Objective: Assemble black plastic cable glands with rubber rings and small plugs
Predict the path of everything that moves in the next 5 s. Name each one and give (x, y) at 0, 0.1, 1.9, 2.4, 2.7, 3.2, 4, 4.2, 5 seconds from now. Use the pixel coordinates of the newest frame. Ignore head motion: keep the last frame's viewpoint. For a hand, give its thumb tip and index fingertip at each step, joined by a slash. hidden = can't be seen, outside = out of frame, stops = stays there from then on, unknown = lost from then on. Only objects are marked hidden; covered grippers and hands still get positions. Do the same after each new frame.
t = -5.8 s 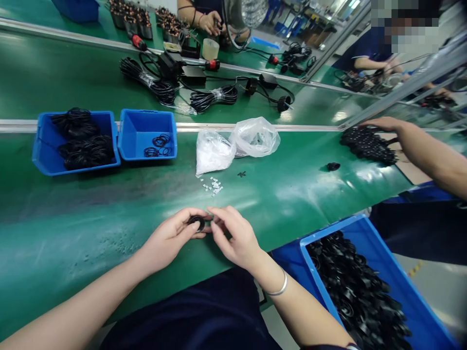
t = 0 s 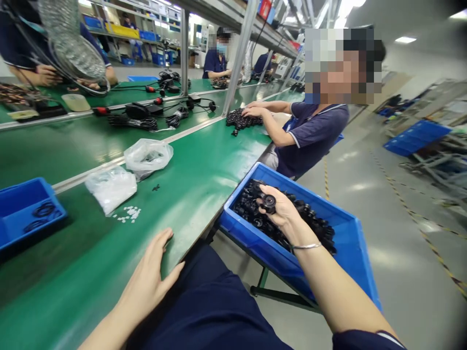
handful of black plastic glands: (268, 204) (213, 212) hidden (76, 275) (73, 279) (19, 291) hidden hidden hidden
handful of black plastic glands: hidden hidden (246, 205) (261, 193) (135, 227) (20, 284) hidden hidden hidden
left hand: (179, 263)/(172, 233) (178, 265)/(146, 227) unknown
right hand: (258, 189)/(260, 193) (206, 202)/(207, 206) (244, 211)/(244, 207) (254, 187)/(256, 183) (133, 245)/(130, 234) (11, 323)/outside (154, 184)/(155, 187) (158, 188)/(158, 191) (142, 209)/(144, 211)

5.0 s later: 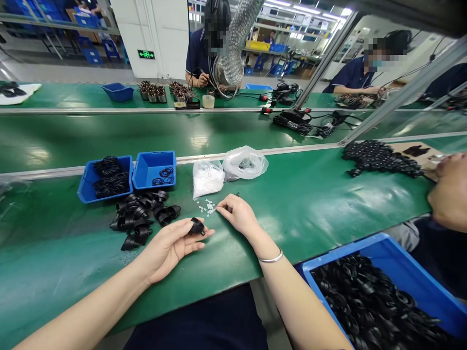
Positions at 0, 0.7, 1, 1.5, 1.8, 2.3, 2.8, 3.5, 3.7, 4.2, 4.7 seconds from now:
black plastic cable gland: (196, 227) (190, 231) (191, 232) (194, 235) (195, 235) (192, 234) stops
left hand: (193, 224)/(203, 221) (196, 239)/(200, 222) (192, 242)/(198, 223) (196, 243)/(203, 227) (199, 240)/(204, 226) (199, 240)/(203, 225) (197, 243)/(203, 226) stops
right hand: (218, 208)/(219, 211) (198, 234)/(195, 235) (196, 237)/(191, 235) (203, 233)/(198, 232) (240, 199)/(239, 198) (223, 212)/(220, 213) (197, 240)/(191, 237) (200, 252)/(186, 232) (201, 256)/(188, 234) (202, 257)/(188, 233) (206, 251)/(192, 231)

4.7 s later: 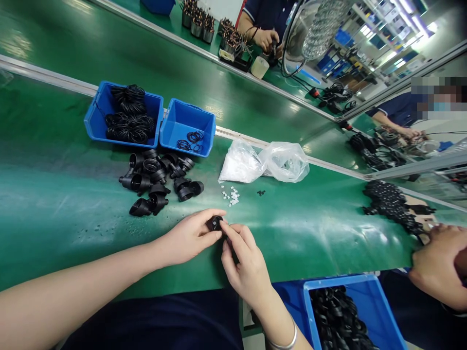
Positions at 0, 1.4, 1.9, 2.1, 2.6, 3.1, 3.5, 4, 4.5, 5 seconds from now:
black plastic cable gland: (215, 224) (192, 201) (201, 230) (208, 227) (210, 228) (212, 229) (211, 229) (211, 233) (213, 248) (375, 217)
left hand: (220, 233)/(227, 214) (198, 205)/(207, 189) (209, 239)/(216, 222) (219, 241)/(225, 223) (216, 236)/(224, 220) (215, 235)/(223, 219) (215, 237)/(224, 220) (219, 233)/(228, 229) (218, 247)/(229, 227) (195, 211)/(202, 191)
right hand: (228, 247)/(222, 223) (194, 226)/(194, 224) (219, 228)/(216, 228) (218, 234)/(216, 233) (220, 240)/(213, 227) (218, 247)/(214, 225) (220, 247)/(215, 224) (219, 253)/(227, 228) (215, 258)/(218, 237) (314, 231)/(322, 222)

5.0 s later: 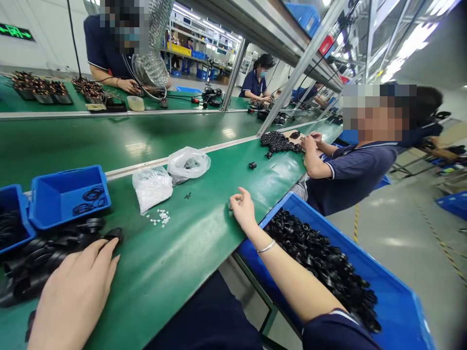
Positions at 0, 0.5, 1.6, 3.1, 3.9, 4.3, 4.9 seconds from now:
black plastic cable gland: hidden hidden (138, 260) (144, 260) (153, 263) (148, 265) (147, 264)
right hand: (234, 197)/(237, 188) (204, 215)/(199, 214) (173, 219)/(171, 221) (172, 227)/(171, 228) (147, 269)/(139, 270) (148, 264)/(139, 264) (188, 199)/(189, 202)

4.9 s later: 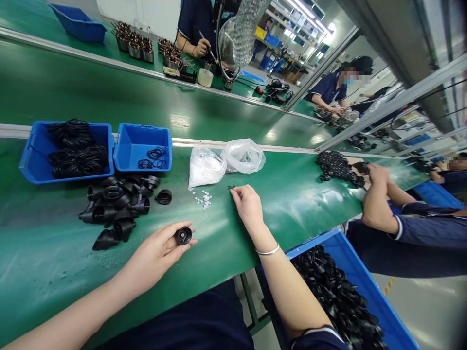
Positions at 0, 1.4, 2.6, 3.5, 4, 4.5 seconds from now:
black plastic cable gland: (183, 235) (191, 235) (189, 243) (317, 188) hidden hidden
black plastic cable gland: (163, 197) (163, 197) (163, 197) (180, 218) (191, 232) (191, 237)
left hand: (190, 245)/(193, 226) (182, 245)/(190, 224) (184, 239)/(195, 227) (172, 209)/(177, 193) (203, 236)/(201, 222) (202, 244)/(201, 232)
right hand: (234, 190)/(233, 194) (194, 254)/(182, 234) (188, 255)/(184, 232) (283, 207)/(290, 198) (226, 207)/(222, 207) (215, 199)/(212, 201)

